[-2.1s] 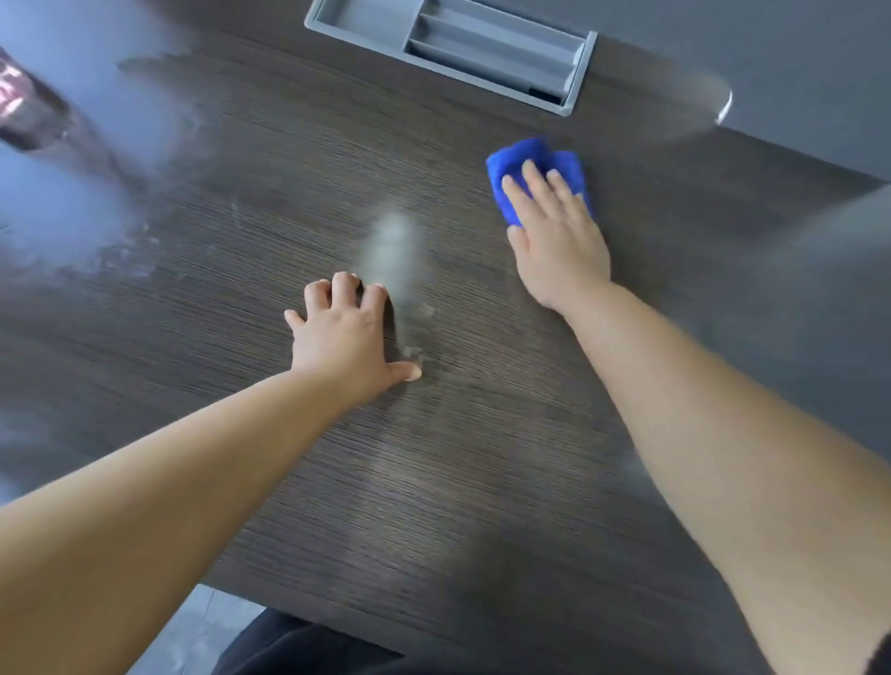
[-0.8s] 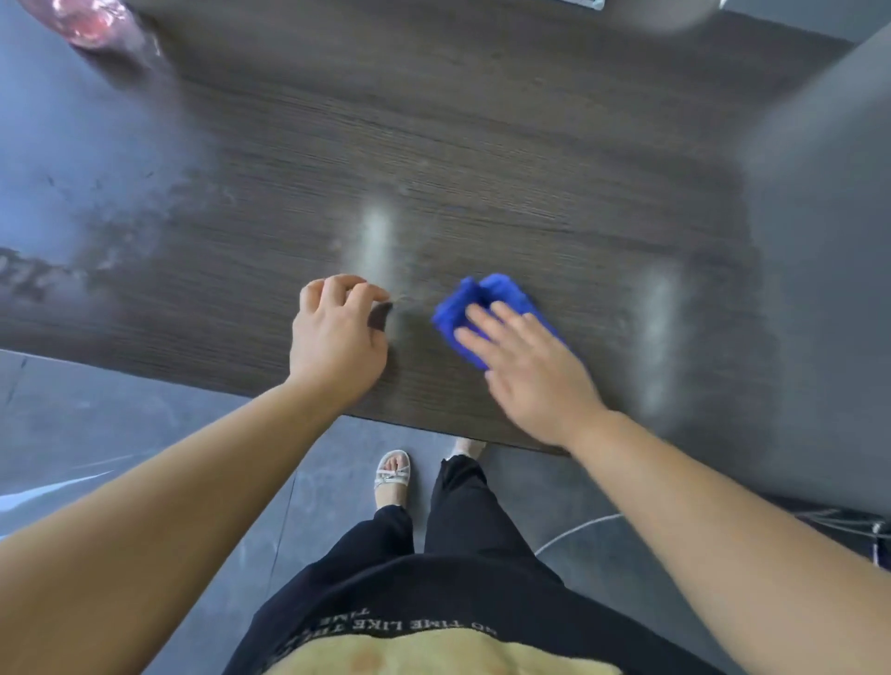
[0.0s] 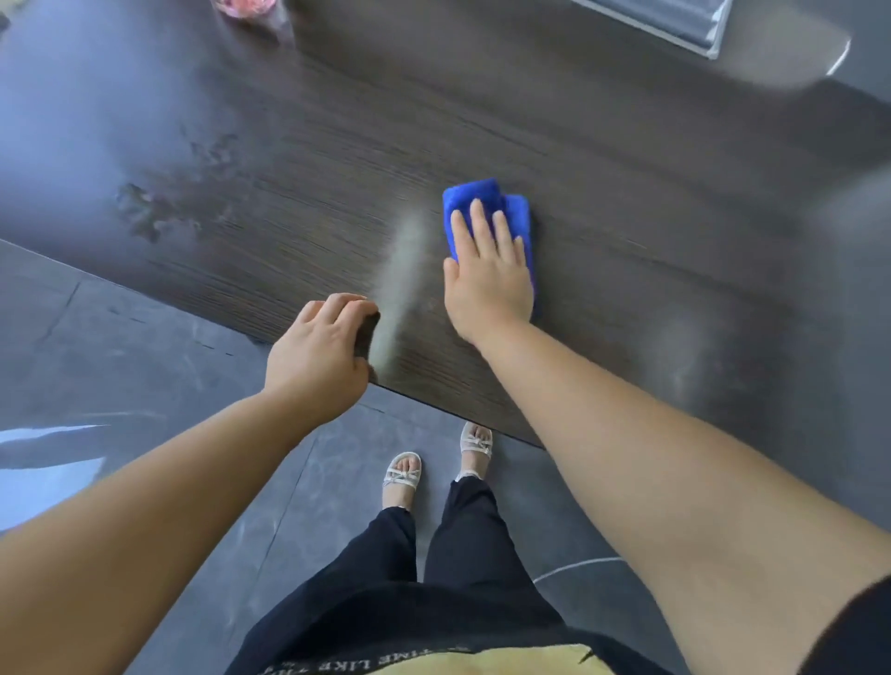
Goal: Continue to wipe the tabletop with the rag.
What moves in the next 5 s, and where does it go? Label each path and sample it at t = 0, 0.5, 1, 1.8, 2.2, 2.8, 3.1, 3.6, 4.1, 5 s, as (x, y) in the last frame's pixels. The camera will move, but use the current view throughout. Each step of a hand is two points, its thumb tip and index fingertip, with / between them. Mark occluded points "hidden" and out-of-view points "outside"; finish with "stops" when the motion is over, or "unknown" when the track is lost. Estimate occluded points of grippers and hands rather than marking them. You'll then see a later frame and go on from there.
blue rag: (487, 230) (378, 239) (289, 267) (313, 328) (221, 258) (203, 260) (240, 281) (259, 286) (425, 359) (514, 385)
left hand: (351, 351)/(372, 301) (269, 337)/(273, 295) (202, 346)/(221, 304) (162, 342)/(171, 276) (149, 345)/(155, 279) (163, 343)/(157, 281) (164, 346)/(155, 286) (208, 362)/(204, 302) (298, 393)/(315, 334) (438, 429)/(447, 373)
right hand: (452, 257)/(461, 210) (356, 279)/(349, 229) (273, 310)/(255, 264) (320, 365)/(284, 315) (196, 320)/(188, 252) (196, 313)/(167, 255) (241, 335)/(210, 280) (248, 339)/(224, 272) (413, 414)/(398, 348) (481, 434)/(487, 371)

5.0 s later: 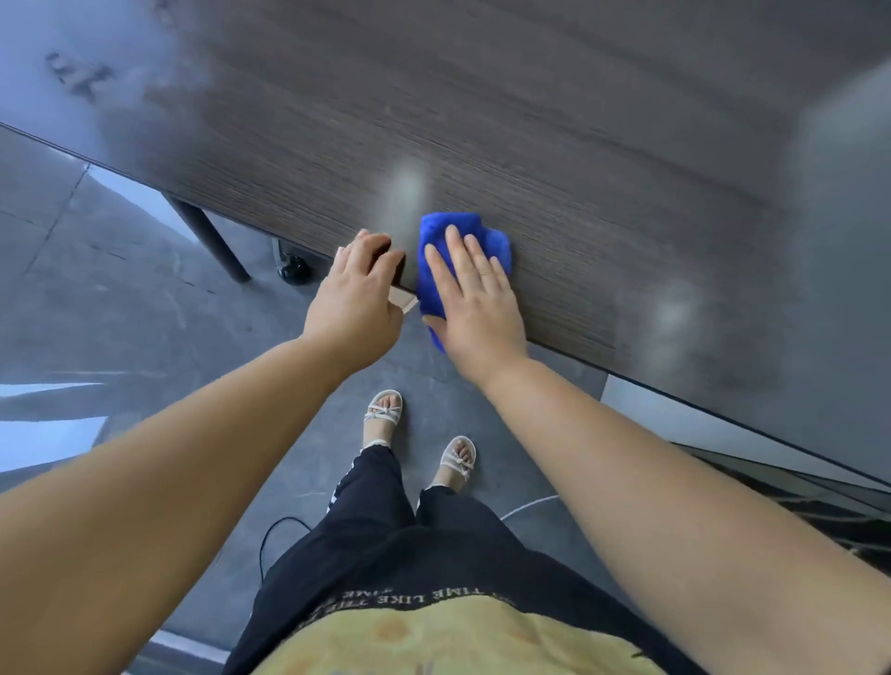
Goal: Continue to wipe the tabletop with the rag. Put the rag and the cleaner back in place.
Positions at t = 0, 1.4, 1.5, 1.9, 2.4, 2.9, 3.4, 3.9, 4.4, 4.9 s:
blue rag: (462, 264) (644, 337) (612, 323) (666, 352) (432, 249) (161, 133) (265, 174) (346, 147) (405, 149) (444, 142)
left hand: (382, 300)/(394, 249) (581, 331)/(581, 297) (541, 317)/(542, 284) (405, 285)/(400, 246) (208, 228)/(204, 181) (96, 188)/(104, 138) (147, 160)/(175, 127) (303, 117)/(300, 105) (344, 128)/(359, 132) (353, 157)/(392, 140)
right hand: (430, 315)/(435, 249) (598, 390)/(619, 322) (570, 368)/(584, 304) (626, 402)/(645, 335) (415, 326)/(410, 249) (160, 193)/(127, 123) (265, 151)/(241, 136) (424, 12)/(379, 107) (465, 123)/(451, 120) (536, 180)/(500, 167)

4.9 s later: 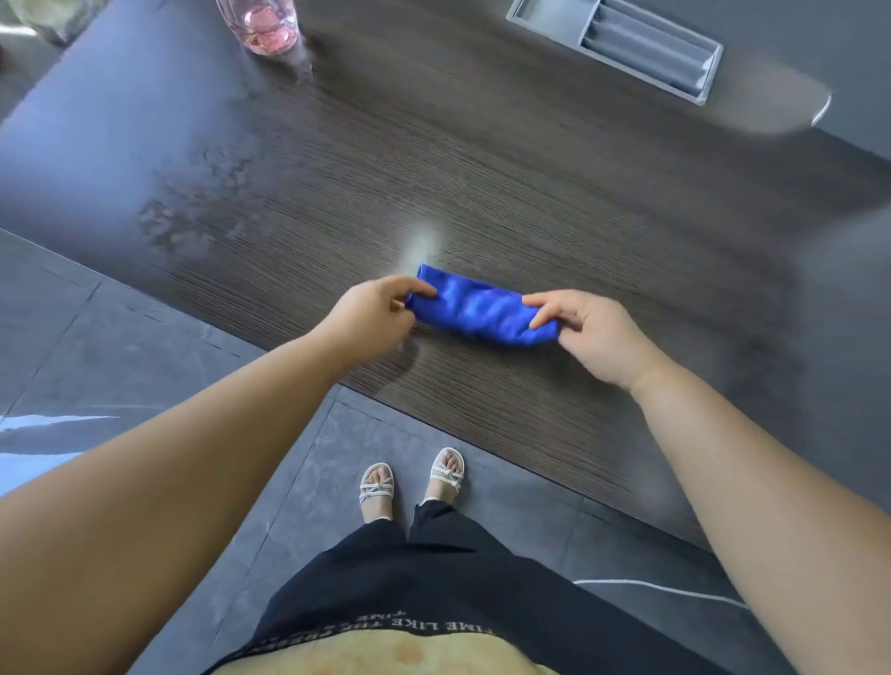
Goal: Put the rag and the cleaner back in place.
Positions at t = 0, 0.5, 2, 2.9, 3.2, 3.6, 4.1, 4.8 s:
blue rag: (483, 308) (477, 325) outside outside stops
pink spray bottle with red and white trigger: (259, 21) (259, 21) (259, 21) (259, 21) (259, 21) (259, 21) (259, 21) outside
left hand: (400, 314)/(435, 298) (443, 305)/(425, 279) (811, 265)/(812, 222) (812, 284)/(808, 237) (816, 251)/(802, 235) (559, 206)/(562, 200) (306, 187)/(269, 129) (306, 192)/(270, 133)
right hand: (564, 334)/(533, 331) (507, 329)/(515, 306) (875, 279)/(884, 254) (886, 236)/outside (839, 238)/(865, 211) (610, 231)/(598, 209) (315, 137)/(348, 99) outside

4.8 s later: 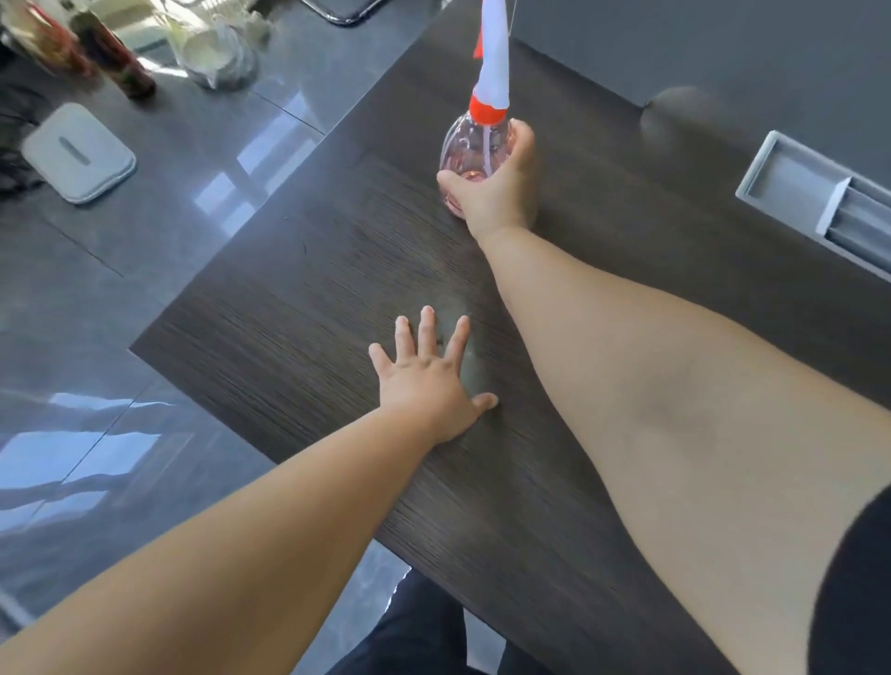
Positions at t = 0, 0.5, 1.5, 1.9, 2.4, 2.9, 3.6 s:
pink spray bottle with red and white trigger: (483, 128) (699, 288) outside outside outside outside outside
left hand: (496, 388)/(462, 310) (543, 370)/(531, 332) outside outside stops
right hand: (437, 168)/(509, 123) (615, 322)/(684, 287) outside outside outside outside outside

